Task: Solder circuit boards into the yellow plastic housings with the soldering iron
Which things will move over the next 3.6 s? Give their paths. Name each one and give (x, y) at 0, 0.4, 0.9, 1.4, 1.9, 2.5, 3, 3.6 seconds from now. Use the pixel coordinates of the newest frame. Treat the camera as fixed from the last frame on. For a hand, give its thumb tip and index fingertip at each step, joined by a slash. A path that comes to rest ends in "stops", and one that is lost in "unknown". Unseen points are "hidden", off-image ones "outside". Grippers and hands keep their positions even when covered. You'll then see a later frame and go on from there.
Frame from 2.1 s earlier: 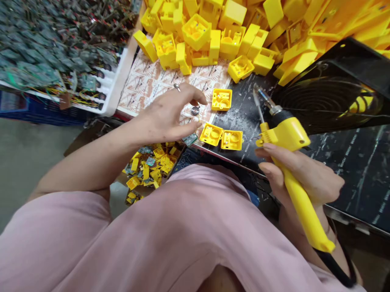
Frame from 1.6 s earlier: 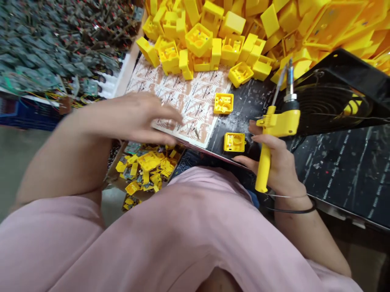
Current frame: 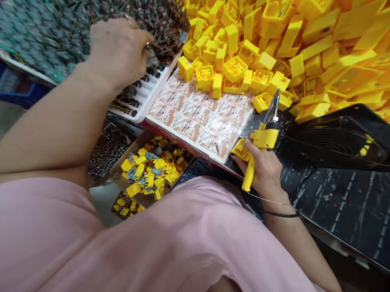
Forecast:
yellow soldering iron: (262, 142) (263, 143) (273, 149) (276, 149) (276, 163) (275, 182) (286, 186) (285, 190)
small green circuit board with wires: hidden (197, 64) (207, 125) (217, 127) (216, 138) hidden hidden hidden
left hand: (152, 44)/(152, 38) (190, 54)/(191, 52) (206, 131)/(203, 121) (218, 126)/(216, 128) (224, 141)/(222, 142) (225, 142)/(222, 143) (226, 142)/(222, 143) (223, 146)/(220, 147)
right hand: (237, 154)/(242, 143) (237, 153)/(242, 140) (237, 165)/(249, 147) (240, 166)/(252, 147) unknown

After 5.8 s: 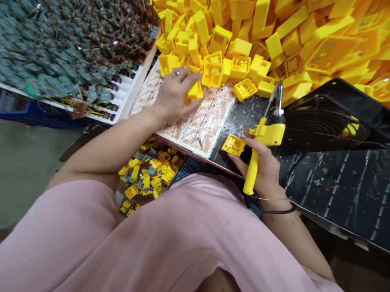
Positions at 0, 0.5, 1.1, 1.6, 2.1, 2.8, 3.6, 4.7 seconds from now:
yellow soldering iron: (265, 140) (266, 139) (240, 134) (250, 141) (252, 140) (270, 153) (231, 124) (257, 171)
yellow plastic housing: (233, 146) (237, 145) (236, 150) (236, 154) (244, 156) (255, 160) (264, 158) (264, 158)
yellow plastic housing: (195, 91) (218, 135) (221, 141) (224, 146) (237, 153) (235, 151) hidden (241, 148)
yellow plastic housing: hidden (206, 134) (197, 124) (209, 138) (226, 145) (220, 139) (221, 146) (224, 147)
yellow plastic housing: hidden (179, 95) (179, 95) (185, 108) (210, 137) (206, 137) stops
small green circuit board with wires: hidden hidden hidden hidden hidden hidden (178, 119) (189, 134)
left hand: (209, 99)/(203, 78) (216, 148)/(217, 123) (205, 133)/(204, 115) (188, 112)/(187, 96) (209, 148)/(217, 121) (89, 80)/(88, 81) (181, 125)/(181, 116) (195, 137)/(194, 139)
right hand: (230, 153)/(245, 138) (232, 154)/(245, 138) (219, 152)/(224, 136) (225, 154)/(228, 138) (226, 153)/(236, 134) (241, 158)/(249, 142) (209, 147)/(207, 130) (246, 176)/(264, 159)

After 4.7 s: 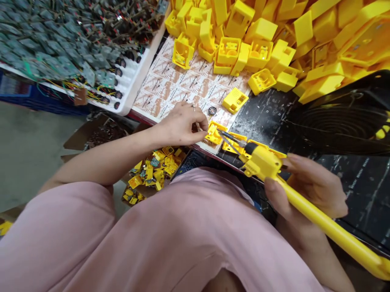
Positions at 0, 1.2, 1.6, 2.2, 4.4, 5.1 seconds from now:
yellow soldering iron: (271, 172) (278, 172) (272, 171) (264, 168) (294, 168) (294, 186)
left hand: (203, 132)/(201, 133) (204, 132)/(203, 132) (206, 124)/(205, 125) (209, 124)/(210, 128) (127, 28)/(128, 60) (223, 133)/(220, 135)
right hand: (257, 176)/(283, 161) (269, 176)/(277, 176) unknown

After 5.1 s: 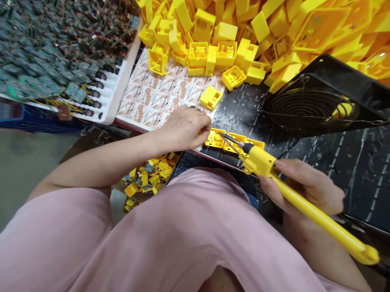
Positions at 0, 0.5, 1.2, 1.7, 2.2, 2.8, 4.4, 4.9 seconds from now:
yellow soldering iron: (267, 170) (260, 173) (272, 171) (277, 161) (272, 162) (265, 163) hidden (274, 142)
yellow plastic housing: (215, 138) (215, 138) (215, 138) (215, 138) (215, 138) (215, 138) (215, 138) (199, 138)
left hand: (204, 130)/(203, 132) (207, 135)/(203, 138) (208, 136)/(202, 140) (186, 110)/(184, 113) (203, 127)/(206, 130) (205, 127)/(202, 131) (206, 124)/(199, 130) (190, 148)/(201, 136)
right hand: (256, 174)/(276, 163) (253, 178)/(261, 178) (267, 182)/(270, 178) (264, 163)/(279, 152) unknown

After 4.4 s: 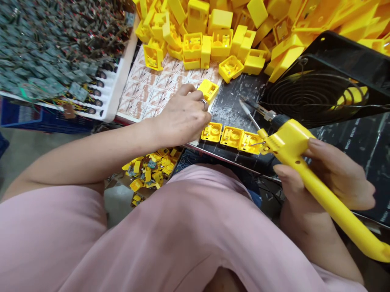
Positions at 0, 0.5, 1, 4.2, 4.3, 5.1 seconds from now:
yellow soldering iron: hidden (271, 134) (254, 125) hidden (245, 163) (251, 155)
yellow plastic housing: (251, 144) (251, 144) (242, 143) (246, 138) stops
yellow plastic housing: (232, 137) (231, 137) (226, 136) (225, 132) stops
yellow plastic housing: (211, 132) (194, 133) hidden hidden hidden hidden
yellow plastic housing: (208, 90) (208, 90) (213, 96) (206, 128) stops
left hand: (202, 118)/(196, 125) (186, 143)/(198, 131) (213, 104)/(229, 82) (195, 130)/(195, 132) stops

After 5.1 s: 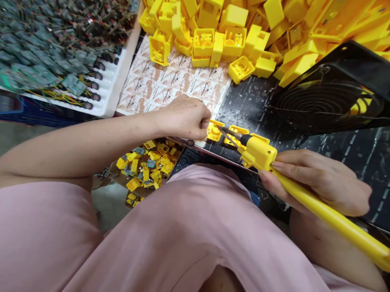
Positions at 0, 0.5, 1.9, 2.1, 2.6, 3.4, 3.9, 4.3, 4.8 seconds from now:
yellow soldering iron: (266, 161) (274, 157) (265, 159) (259, 160) (252, 159) (298, 162) (271, 140) (262, 127) (268, 124)
yellow plastic housing: (260, 140) (260, 140) (260, 140) (260, 140) (260, 140) (260, 140) (252, 145) (249, 142) (249, 142)
yellow plastic housing: (160, 49) (160, 49) (160, 49) (160, 49) (160, 49) (160, 49) (160, 49) (213, 132) (213, 130)
small green circuit board with wires: hidden (192, 120) (201, 117) (201, 117) (200, 117) (199, 116) hidden hidden hidden
left hand: (203, 131)/(199, 131) (179, 119)/(187, 117) (207, 118)/(207, 121) (208, 118)/(207, 121) (209, 120)/(208, 123) (210, 127)/(221, 116) (166, 66)/(163, 46) (205, 133)/(225, 112) (114, 56)/(93, 27)
right hand: (262, 169)/(269, 173) (266, 163)/(309, 145) (252, 164)/(275, 147) (247, 165)/(261, 159) (244, 162)/(254, 167) (273, 181)/(307, 145) (246, 152)/(246, 138) (237, 145)/(243, 127) (236, 141)/(246, 125)

